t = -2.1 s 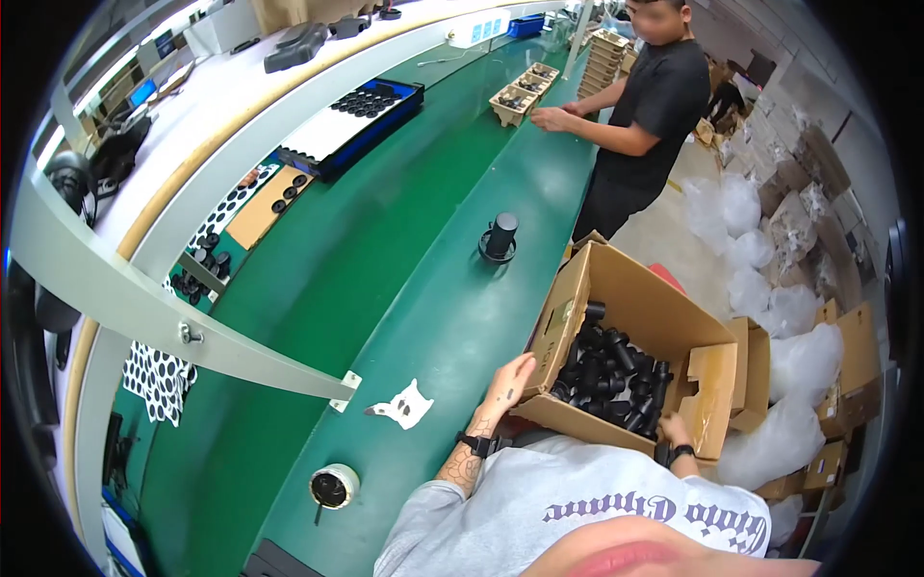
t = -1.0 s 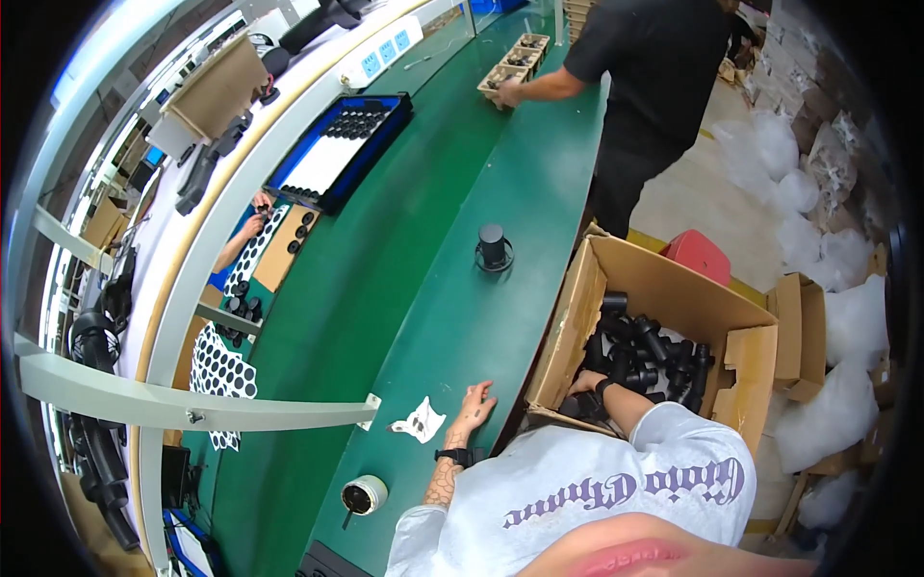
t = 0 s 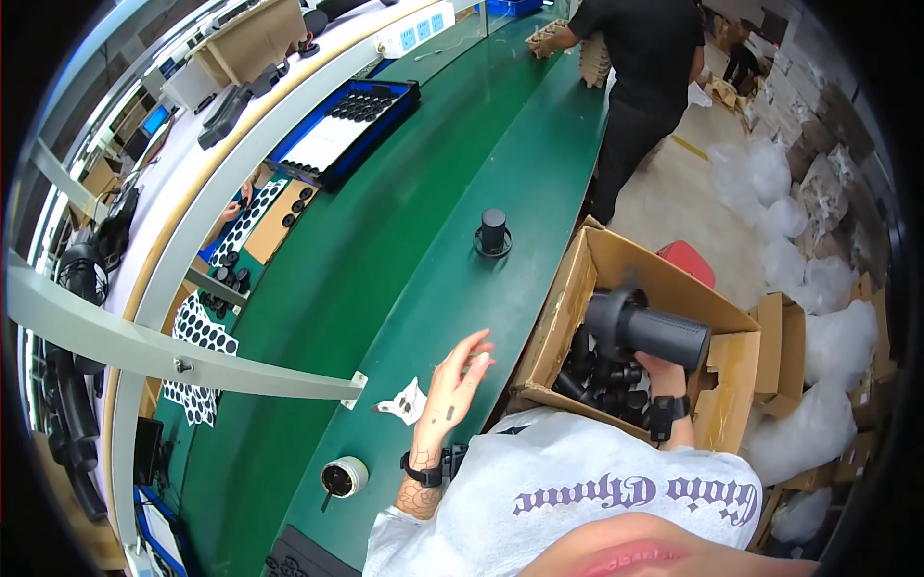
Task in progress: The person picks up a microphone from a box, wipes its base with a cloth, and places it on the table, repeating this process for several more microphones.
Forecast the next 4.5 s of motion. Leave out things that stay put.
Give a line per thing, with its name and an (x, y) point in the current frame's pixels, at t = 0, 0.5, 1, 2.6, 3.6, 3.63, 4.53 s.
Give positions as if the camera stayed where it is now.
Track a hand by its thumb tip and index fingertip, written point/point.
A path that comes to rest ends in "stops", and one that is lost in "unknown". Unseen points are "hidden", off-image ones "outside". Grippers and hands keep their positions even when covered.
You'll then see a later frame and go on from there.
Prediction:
black microphone with ring mount: (642, 329) (517, 355) (485, 358) (501, 410) (499, 399) (498, 401) (513, 405)
left hand: (487, 356)/(484, 332) (475, 391)/(439, 351) (490, 409)/(429, 376) (473, 418)/(478, 405) (464, 432)/(470, 415) (465, 429)/(471, 413) (482, 418)/(485, 407)
right hand: (661, 328)/(643, 313) (536, 311)/(495, 309) (536, 276)/(499, 279) (471, 331)/(477, 361) (491, 313)/(480, 340) (491, 316)/(480, 341) (509, 324)/(492, 350)

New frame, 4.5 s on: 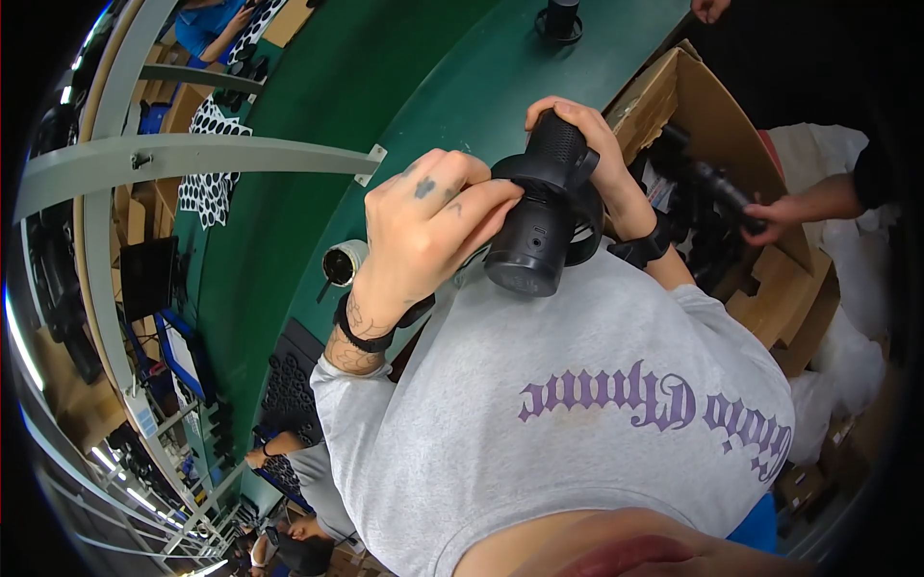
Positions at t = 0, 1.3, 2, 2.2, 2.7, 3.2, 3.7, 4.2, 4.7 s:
black microphone with ring mount: (544, 199) (518, 179) (471, 179) (460, 148) (391, 171) (285, 285) (263, 280) (273, 260) (280, 268)
stained white cloth: hidden (399, 194) (399, 194) (416, 191) (435, 188) (443, 187) (396, 143) (437, 171) (469, 168)
left hand: (500, 203)/(505, 187) (528, 275)/(582, 293) (480, 261)/(519, 276) (460, 237)/(400, 197) (380, 242)/(428, 214) (293, 344)/(363, 256) (281, 358)/(332, 288) (283, 336)/(332, 278) (301, 343)/(352, 265)
right hand: (560, 100)/(532, 127) (539, 56)/(483, 61) (531, 62)/(461, 68) (550, 32)/(475, 24) (333, 66)/(363, 98) (451, 185)/(435, 165) (448, 159)/(379, 118) (472, 145)/(429, 143) (543, 153)/(426, 150)

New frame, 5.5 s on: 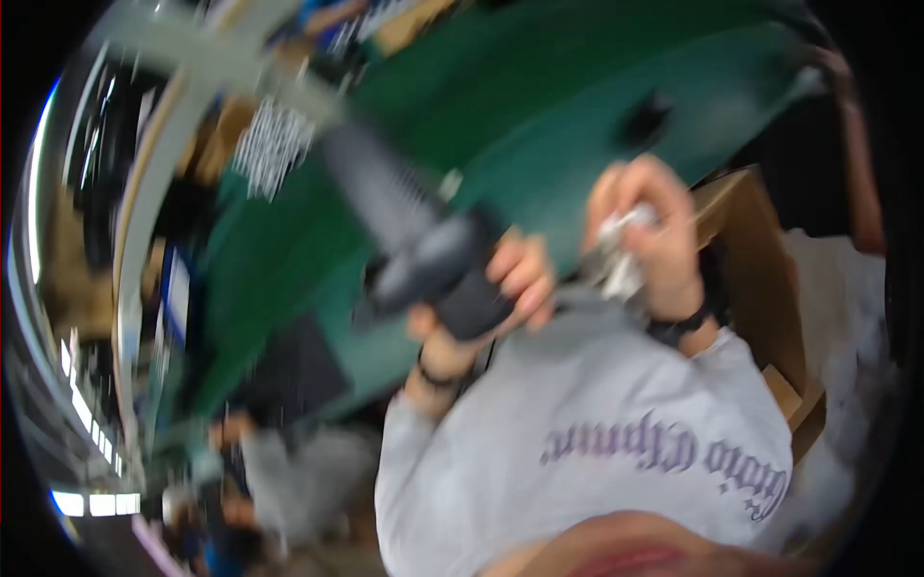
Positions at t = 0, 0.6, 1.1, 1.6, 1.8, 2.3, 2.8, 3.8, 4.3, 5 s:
black microphone with ring mount: (416, 234) (476, 160) (508, 150) (471, 158) (478, 160) (490, 158) (501, 143) (543, 187) (571, 184) (547, 194)
stained white cloth: (622, 248) (682, 187) (576, 224) (627, 252) (613, 255) (573, 244) (631, 241) (670, 233) (670, 239) (633, 257)
left hand: (409, 335)/(490, 262) (445, 204)/(543, 190) (455, 207)/(563, 194) (454, 208)/(544, 170) (477, 212)/(542, 170) (498, 221)/(553, 195) (495, 205)/(550, 185) (547, 241)/(500, 180) (569, 263)/(586, 275) (602, 288)/(593, 289)
right hand: (620, 222)/(620, 204) (701, 134)/(669, 130) (599, 222)/(590, 196) (615, 225)/(602, 199) (607, 237)/(600, 214) (605, 232)/(572, 219) (628, 208)/(617, 181) (702, 169)/(682, 133) (693, 180)/(677, 148) (639, 248)/(640, 252)

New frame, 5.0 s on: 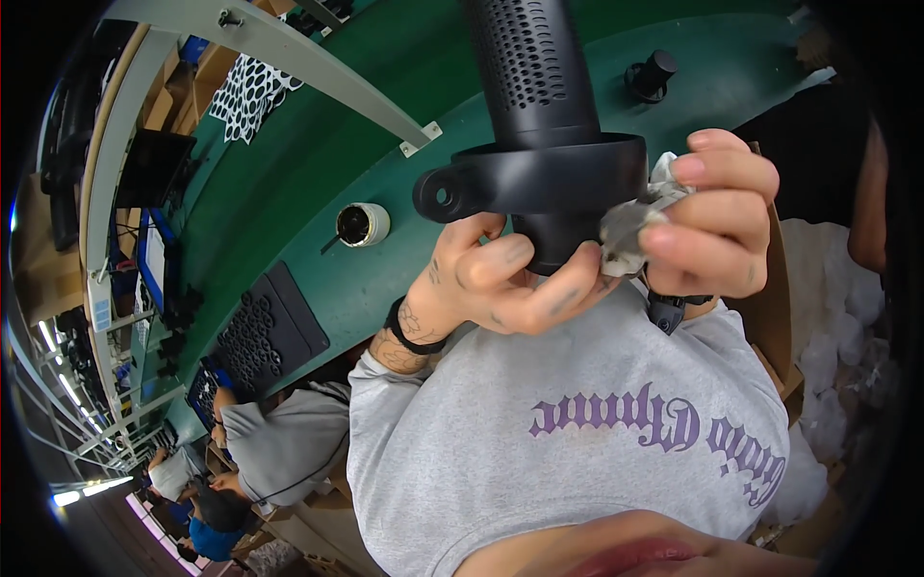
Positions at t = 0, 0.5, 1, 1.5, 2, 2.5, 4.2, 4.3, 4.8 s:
black microphone with ring mount: (546, 137) (560, 144) (505, 143) (604, 93) (619, 92) (619, 92) (619, 92) (619, 92) hidden
black microphone with ring mount: hidden hidden hidden hidden hidden (711, 261) (652, 158) (658, 156) (644, 171)
stained white cloth: (640, 219) (638, 207) (513, 181) stops
left hand: (601, 249)/(592, 251) (580, 257)/(588, 263) (494, 200)/(481, 176) (476, 183)/(468, 161) (430, 179)/(428, 164) (471, 187)/(473, 169) (598, 168)/(620, 161) (607, 168)/(628, 160) (610, 160)/(641, 160)
right hand: (654, 211)/(657, 217) (599, 235)/(598, 214) (569, 111)/(531, 107) (592, 99)/(612, 69) (680, 237)/(691, 237) (729, 262)/(731, 260) (670, 137)/(660, 109) (680, 134)/(659, 111) (675, 132)/(626, 129)

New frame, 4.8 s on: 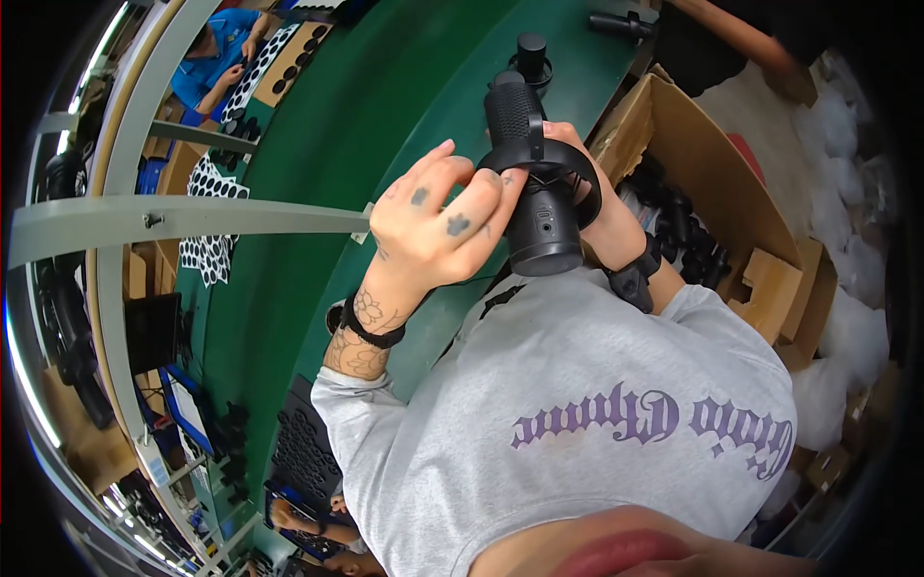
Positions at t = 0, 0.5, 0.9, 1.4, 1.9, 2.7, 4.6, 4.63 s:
black microphone with ring mount: (530, 173) (513, 174) (512, 170) (510, 163) (499, 181) (498, 220) (359, 425) (355, 424)
left hand: (490, 184)/(512, 171) (463, 216)/(482, 192) (456, 203)/(467, 183) (485, 237)/(461, 194) (502, 276)/(538, 268) (510, 324)/(539, 323) (370, 424)/(371, 397) (365, 423)/(366, 399)
right hand: (545, 117)/(504, 140) (530, 115)/(480, 130) (536, 109)/(477, 117) (548, 98)/(487, 99) (518, 76)/(438, 82) (481, 66)/(421, 89) (453, 205)/(457, 194) (451, 211)/(454, 201)

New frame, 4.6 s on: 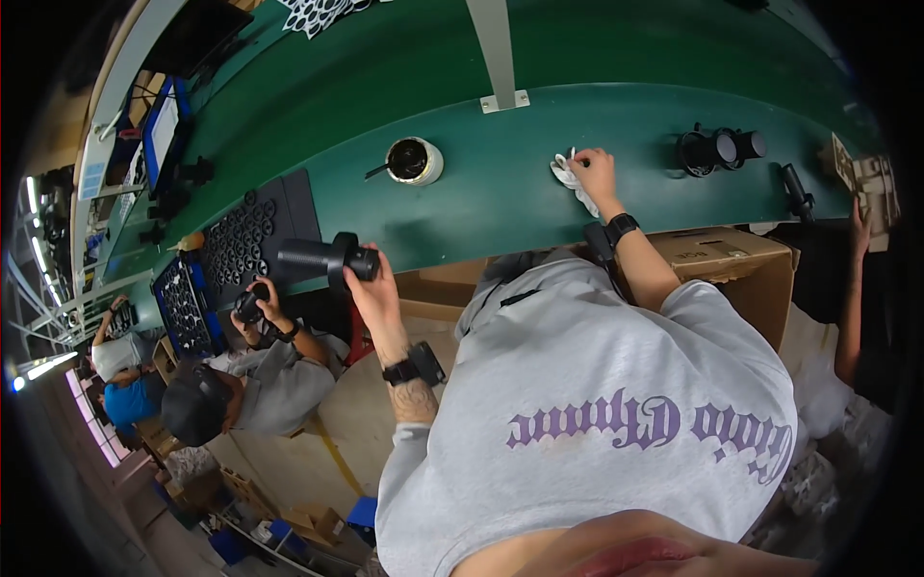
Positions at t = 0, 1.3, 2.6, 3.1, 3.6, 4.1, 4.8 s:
black microphone with ring mount: (329, 261) (396, 158) (373, 188) (386, 221) (379, 256) (374, 252) (368, 265)
stained white cloth: (572, 176) (486, 187) (450, 224) (443, 276) (424, 318) (418, 332) (423, 338)
left hand: (341, 267)/(358, 244) (399, 168)/(420, 155) (372, 223)/(435, 199) (376, 267)/(430, 226) (374, 294)/(424, 252) (387, 290)/(419, 250) (382, 299)/(419, 264)
right hand: (569, 161)/(576, 157) (470, 158)/(467, 157) (480, 209)/(443, 199) (465, 261)/(423, 266) (442, 276)/(399, 283) (437, 273)/(403, 284) (431, 273)/(398, 287)

